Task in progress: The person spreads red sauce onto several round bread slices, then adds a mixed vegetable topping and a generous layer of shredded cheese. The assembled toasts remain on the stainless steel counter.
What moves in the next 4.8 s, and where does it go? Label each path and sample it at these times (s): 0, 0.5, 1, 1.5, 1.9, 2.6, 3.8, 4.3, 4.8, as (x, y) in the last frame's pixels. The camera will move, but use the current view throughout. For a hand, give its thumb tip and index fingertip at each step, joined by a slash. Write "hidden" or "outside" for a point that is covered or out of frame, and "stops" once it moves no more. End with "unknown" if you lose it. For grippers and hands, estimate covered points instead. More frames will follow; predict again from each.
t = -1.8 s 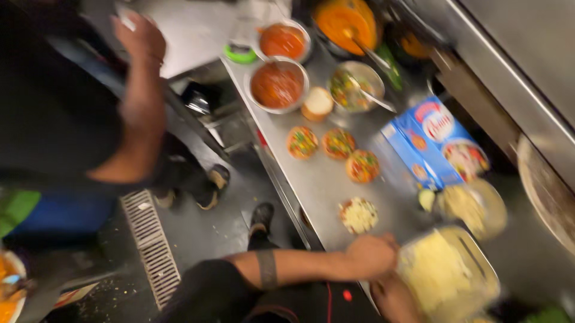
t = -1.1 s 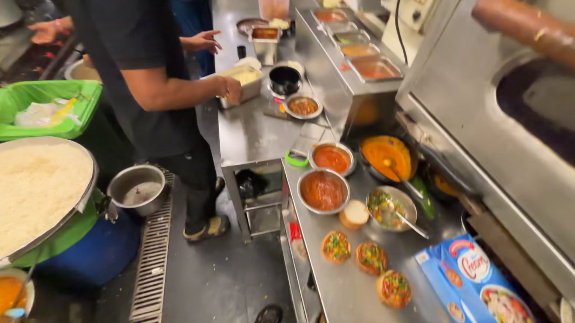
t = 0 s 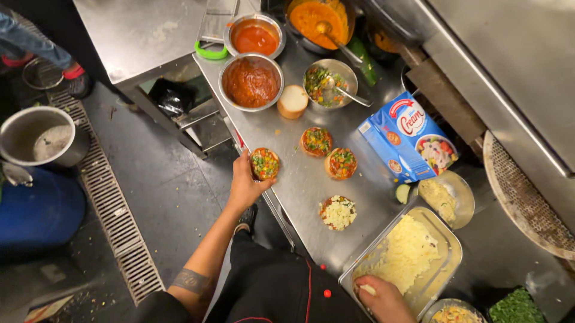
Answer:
round bread slice with sauce and vegetables: (264, 164) (264, 169) (288, 177) (434, 255) (440, 267) (449, 266) (441, 265) (436, 265) (433, 252)
left hand: (269, 176)/(245, 151) (254, 163)/(261, 158) (272, 167)/(293, 160) (437, 226)/(453, 239) (449, 234)/(459, 248) (458, 246)/(465, 246) (445, 233)/(459, 244) (442, 231)/(456, 245) (432, 222)/(448, 235)
right hand: (360, 291)/(358, 284) (367, 295)/(362, 284) (379, 299)/(375, 289) (475, 295)/(471, 271) (489, 294)/(481, 262) (492, 276)/(495, 269) (484, 270)/(482, 258) (473, 264)/(464, 247) (497, 282)/(486, 261)

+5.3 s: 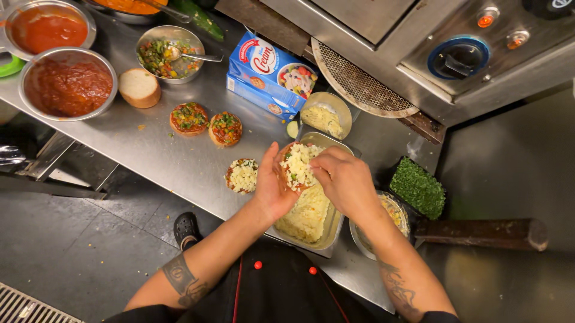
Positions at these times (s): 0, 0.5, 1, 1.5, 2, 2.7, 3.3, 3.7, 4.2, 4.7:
round bread slice with sauce and vegetables: (299, 166) (273, 159) (209, 150) (191, 159) (180, 169) (159, 160) (147, 153) (147, 147) stops
left hand: (274, 144)/(298, 142) (228, 148)/(258, 138) (143, 157)/(175, 132) (133, 144)/(163, 131) (137, 145)/(164, 142) (143, 135)/(152, 136) (112, 126)/(131, 125) (155, 173)/(159, 158) (191, 168)/(192, 156) (199, 188)/(202, 182)
right hand: (314, 169)/(313, 163) (316, 200)/(318, 188) (213, 181)/(232, 171) (189, 145)/(183, 138) (145, 167)/(136, 136) (311, 158)/(305, 154) (311, 185)/(309, 177) (294, 194)/(290, 180) stops

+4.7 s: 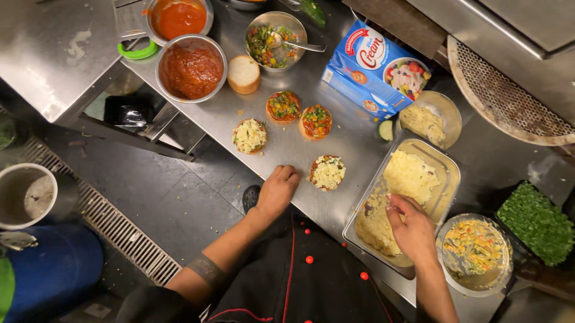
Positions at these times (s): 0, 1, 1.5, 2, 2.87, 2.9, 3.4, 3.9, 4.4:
left hand: (294, 182)/(297, 177) (336, 194)/(344, 189) (366, 217)/(385, 184) (364, 214)/(382, 181) (367, 212)/(379, 183) (367, 212)/(379, 183) (365, 213)/(377, 188) stops
right hand: (391, 207)/(391, 196) (435, 187)/(432, 177) (388, 193)/(386, 185) (383, 206)/(374, 194) (376, 203)/(375, 188) (377, 205)/(376, 190) (381, 199)/(378, 189) (391, 185)/(396, 175) (371, 214)/(370, 207)

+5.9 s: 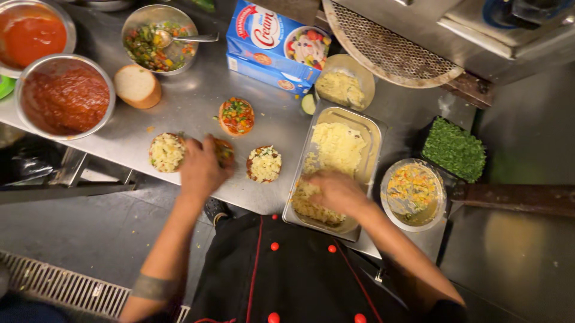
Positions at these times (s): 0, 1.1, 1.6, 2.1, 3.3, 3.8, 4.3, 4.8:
round bread slice with sauce and vegetables: (222, 153) (228, 213) (220, 229) (297, 185) (350, 177) (345, 171) (341, 163) (337, 158)
left hand: (229, 161)/(209, 134) (203, 211)/(221, 197) (196, 221)/(219, 203) (268, 165)/(288, 156) (351, 171)/(349, 150) (324, 150)/(341, 144) (314, 145)/(333, 138) (309, 142)/(328, 138)
right hand: (318, 197)/(307, 181) (329, 213)/(319, 202) (311, 196)/(310, 181) (328, 216)/(324, 208) (375, 167)/(359, 153) (372, 160)/(368, 152) (372, 169)/(366, 159) (372, 180)/(361, 166)

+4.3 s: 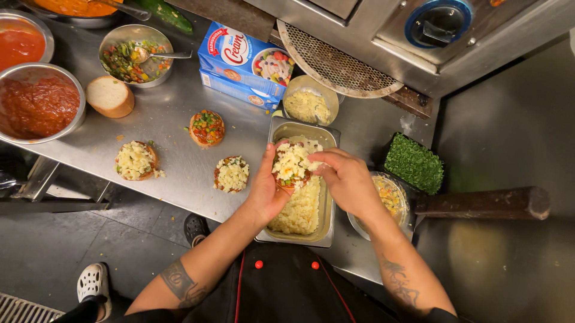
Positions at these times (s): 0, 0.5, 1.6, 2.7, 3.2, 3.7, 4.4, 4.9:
round bread slice with sauce and vegetables: (294, 164) (292, 160) (283, 167) (223, 194) (189, 208) (161, 222) (173, 189) (173, 189)
round bread slice with sauce and vegetables: (207, 128) (207, 128) (207, 128) (207, 128) (207, 128) (202, 135) (211, 144) (221, 185)
left hand: (267, 145)/(288, 141) (265, 143)/(283, 141) (259, 146)/(273, 146) (192, 175)/(210, 171) (154, 198)/(175, 187) (124, 224)/(148, 207) (124, 216)/(146, 201) (181, 167)/(213, 153)
right hand: (317, 167)/(312, 158) (315, 176)/(304, 163) (317, 172)/(313, 161) (237, 199)/(233, 169) (160, 221)/(141, 201) (186, 142)/(184, 112) (193, 165)/(178, 134) (270, 158)/(268, 147)

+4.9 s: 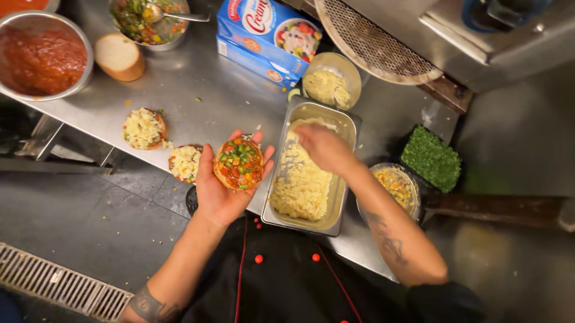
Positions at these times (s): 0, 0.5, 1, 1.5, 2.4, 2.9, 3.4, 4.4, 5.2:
round bread slice with sauce and vegetables: (239, 164) (261, 167) (270, 170) (285, 165) (317, 168) (318, 167) (317, 163) (309, 156) (305, 149)
left hand: (206, 143)/(240, 131) (234, 144)/(266, 137) (245, 147)/(273, 144) (261, 144)/(284, 141) (314, 137)/(324, 142) (317, 139)/(323, 141) (310, 139)/(319, 140) (296, 132)/(312, 133) (285, 131)/(307, 130)
right hand: (296, 140)/(294, 129) (297, 179)/(295, 170) (293, 215)/(293, 208) (324, 189)/(317, 178) (335, 160)/(328, 149) (352, 159)/(347, 148) (350, 158)/(346, 148) (341, 164)/(339, 155) (348, 178)/(338, 168)

